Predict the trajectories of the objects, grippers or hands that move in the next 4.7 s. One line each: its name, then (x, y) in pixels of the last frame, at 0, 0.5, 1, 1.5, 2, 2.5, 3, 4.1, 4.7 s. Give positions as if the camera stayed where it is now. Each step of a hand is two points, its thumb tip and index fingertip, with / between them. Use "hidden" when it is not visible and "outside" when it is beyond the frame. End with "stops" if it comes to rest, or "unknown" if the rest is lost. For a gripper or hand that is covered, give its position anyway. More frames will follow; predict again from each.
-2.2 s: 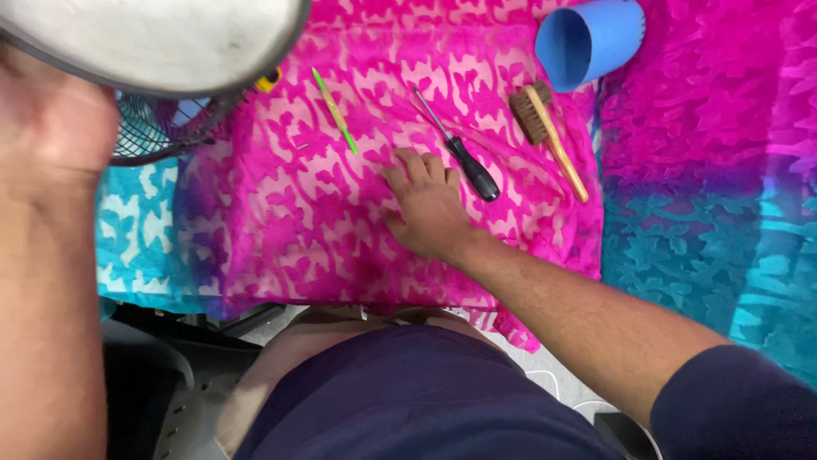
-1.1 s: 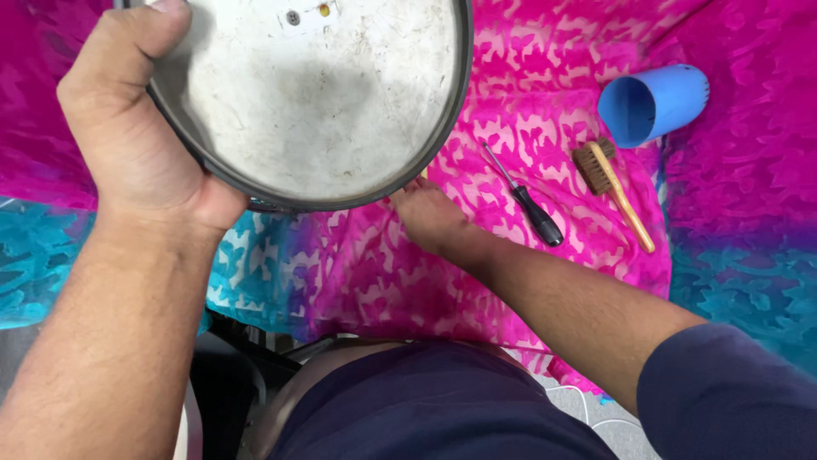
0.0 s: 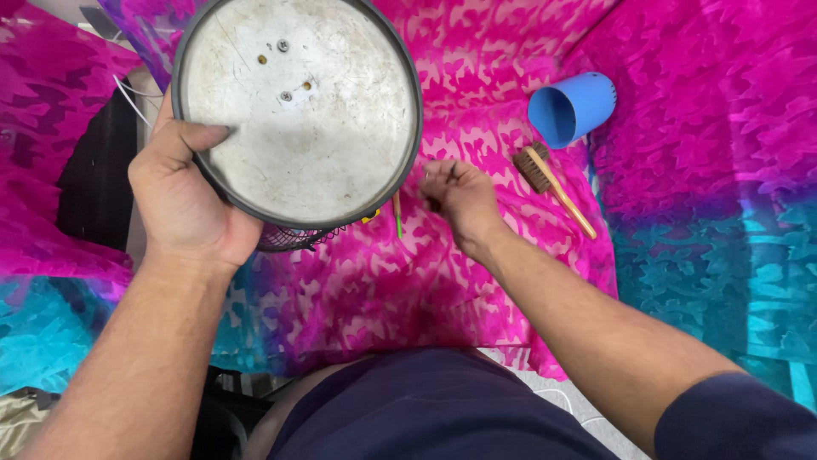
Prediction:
small table fan with yellow arm and round base: (296, 109) (292, 92) (293, 127) (307, 132) (311, 146) (307, 149) (306, 159) (311, 134) (297, 125)
small metal screw: hidden (332, 76) (300, 77) (260, 78) (278, 90) (277, 83) hidden (238, 92) hidden
left hand: (219, 127)/(218, 43) (248, 152)/(233, 41) (255, 75)/(255, 56) (272, 82)/(271, 64) (289, 96)/(282, 88) (284, 106)/(274, 99) (291, 119)/(274, 112) (271, 115)/(262, 89) (249, 93)/(244, 86)
right hand: (423, 180)/(424, 172) (351, 88)/(333, 63) (329, 122)/(272, 77) (315, 106)/(301, 97) (315, 97)/(307, 98) (313, 93)/(314, 103) (300, 101)/(316, 106) (487, 165)/(501, 179) (490, 228)/(507, 218)

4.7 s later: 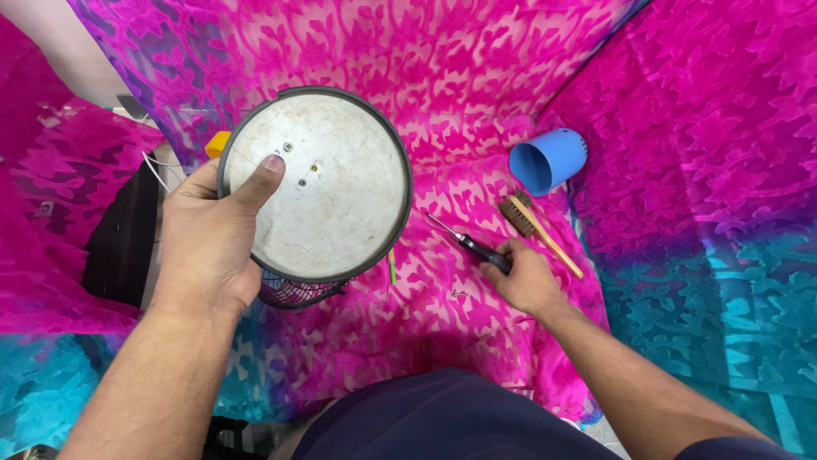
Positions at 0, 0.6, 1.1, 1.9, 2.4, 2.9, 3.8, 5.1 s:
small table fan with yellow arm and round base: (314, 187) (339, 191) (341, 201) (350, 205) (355, 207) (354, 204) (369, 226) (368, 222)
black-handled screwdriver: (470, 244) (495, 176) (445, 195) (448, 187) (451, 183) (445, 195) (468, 248) (481, 272)
small metal screw: hidden hidden (313, 177) (329, 177) hidden hidden (372, 206) hidden
left hand: (276, 164)/(271, 157) (304, 172)/(297, 156) (310, 179)/(306, 159) (325, 176)/(325, 167) (331, 180)/(336, 175) (329, 177)/(334, 175) (366, 207)/(371, 210) (385, 222)/(388, 219)
right hand: (487, 269)/(502, 259) (555, 201)/(601, 159) (482, 221)/(513, 180) (468, 213)/(519, 165) (475, 214)/(507, 161) (463, 221)/(499, 184) (495, 276)/(507, 259) (498, 299)/(497, 282)

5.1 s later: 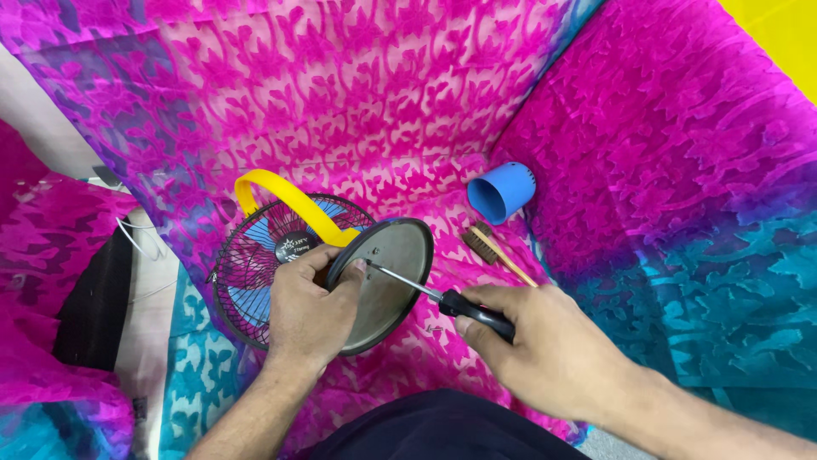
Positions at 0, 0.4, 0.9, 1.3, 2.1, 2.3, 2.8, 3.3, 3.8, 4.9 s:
black-handled screwdriver: (452, 303) (462, 336) (466, 305) (456, 284) (462, 274) (462, 273) (462, 264) (465, 276) (467, 273) (468, 293)
small metal screw: hidden hidden (380, 257) (349, 225) (366, 244) (364, 255) (370, 257) (377, 255) stops
left hand: (360, 261)/(363, 258) (384, 280)/(385, 270) (374, 260)/(377, 246) (343, 239)/(348, 211) (320, 232)/(353, 217) (333, 236)/(355, 214) (351, 242)/(351, 235) (360, 243)/(358, 239) (364, 239)/(361, 237) (363, 243)/(362, 245)
right hand: (468, 327)/(467, 311) (446, 353)/(455, 354) (458, 324)/(463, 302) (475, 317)/(464, 283) (478, 300)/(470, 260) (477, 296)/(470, 258) (479, 281)/(490, 270) (487, 285)/(506, 292) (484, 276)/(502, 282) (487, 321)/(493, 307)

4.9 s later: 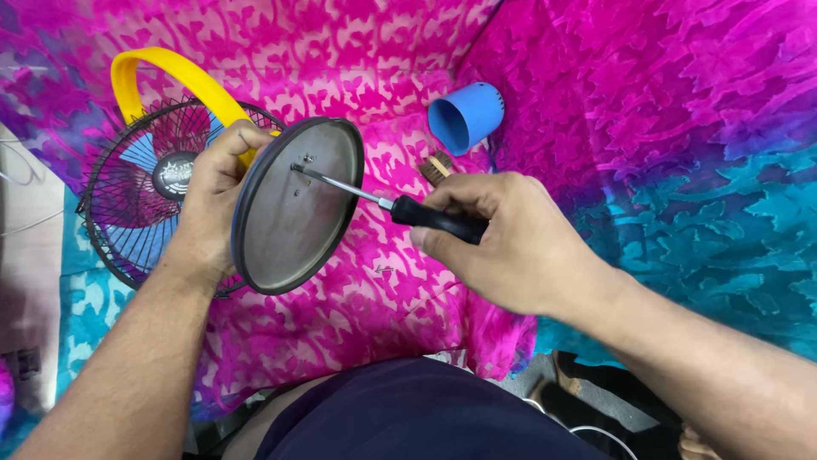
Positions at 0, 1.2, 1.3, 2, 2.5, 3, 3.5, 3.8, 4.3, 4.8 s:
small table fan with yellow arm and round base: (262, 194) (269, 217) (270, 215) (262, 218) (255, 205) (243, 191) (249, 191) (250, 201) (256, 211) (274, 221)
black-handled screwdriver: (405, 211) (401, 245) (403, 243) (393, 246) (391, 243) (384, 210) (390, 213) (394, 208) (393, 238) (402, 250)
small metal screw: (295, 167) (305, 203) (305, 200) (295, 205) (291, 190) (275, 168) (284, 166) (287, 181) (295, 195) (310, 207)
left hand: (282, 155)/(282, 157) (290, 181)/(302, 187) (289, 182)/(301, 186) (280, 187)/(292, 192) (275, 173)/(284, 172) (270, 169)/(260, 156) (278, 173)/(271, 155) (286, 186)/(274, 168) (290, 192)/(284, 188) (298, 192)/(294, 194)
right hand: (425, 241)/(433, 226) (417, 276)/(415, 264) (414, 273)/(413, 253) (409, 274)/(409, 261) (403, 241)/(403, 261) (396, 231)/(405, 223) (409, 241)/(417, 238) (411, 234)/(426, 208) (404, 243)/(408, 268) (396, 266)/(425, 270)

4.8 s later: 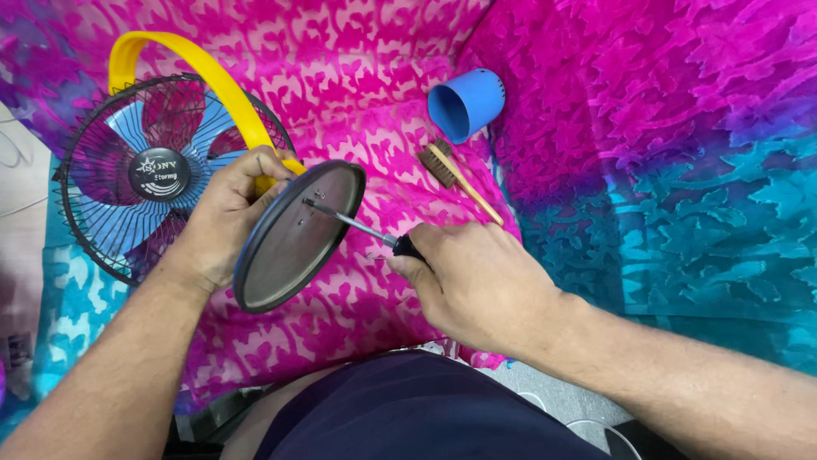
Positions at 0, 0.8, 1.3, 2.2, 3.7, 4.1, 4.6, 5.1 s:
small table fan with yellow arm and round base: (271, 215) (248, 192) (246, 196) (235, 178) (256, 185) (263, 189) (266, 188) (257, 186)
black-handled screwdriver: (401, 245) (382, 227) (381, 225) (389, 198) (402, 213) (410, 225) (409, 213) (413, 219)
small metal screw: (306, 201) (284, 169) (287, 177) (261, 145) (288, 162) (297, 170) (296, 167) (289, 167)
left hand: (294, 185)/(291, 187) (276, 161)/(271, 152) (282, 176)/(272, 164) (240, 126)/(244, 125) (274, 150)/(269, 148) (287, 164)/(279, 156) (282, 151)/(282, 153) (273, 146)/(275, 147)
right hand: (395, 262)/(424, 266) (373, 240)/(381, 228) (364, 229)/(363, 247) (392, 223)/(382, 179) (401, 228)/(390, 212) (416, 213)/(415, 229) (412, 231)/(430, 229) (418, 235)/(412, 239)

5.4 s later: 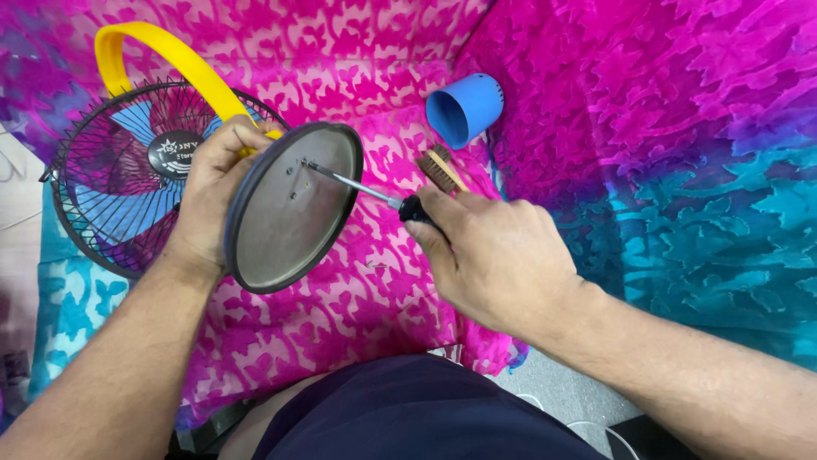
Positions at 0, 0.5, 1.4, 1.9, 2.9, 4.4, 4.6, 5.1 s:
small table fan with yellow arm and round base: (259, 192) (267, 198) (274, 195) (274, 200) (282, 196) (273, 206) (264, 205) (261, 212)
black-handled screwdriver: (410, 208) (411, 235) (420, 221) (417, 239) (419, 225) (406, 237) (400, 228) (395, 242)
small metal screw: (290, 170) (301, 181) (306, 175) (307, 183) (311, 177) (301, 192) (293, 190) (295, 201)
left hand: (269, 154)/(271, 158) (284, 160)/(286, 165) (286, 160)/(291, 161) (289, 163)/(292, 168) (288, 161)/(294, 163) (283, 170)/(284, 174) (275, 170)/(275, 174) (279, 183)/(279, 186)
right hand: (419, 238)/(428, 215) (418, 254)/(419, 251) (419, 247)/(441, 239) (425, 230)/(411, 262) (422, 250)/(431, 233) (403, 250)/(420, 260) (399, 238)/(424, 248) (397, 241)/(425, 278)

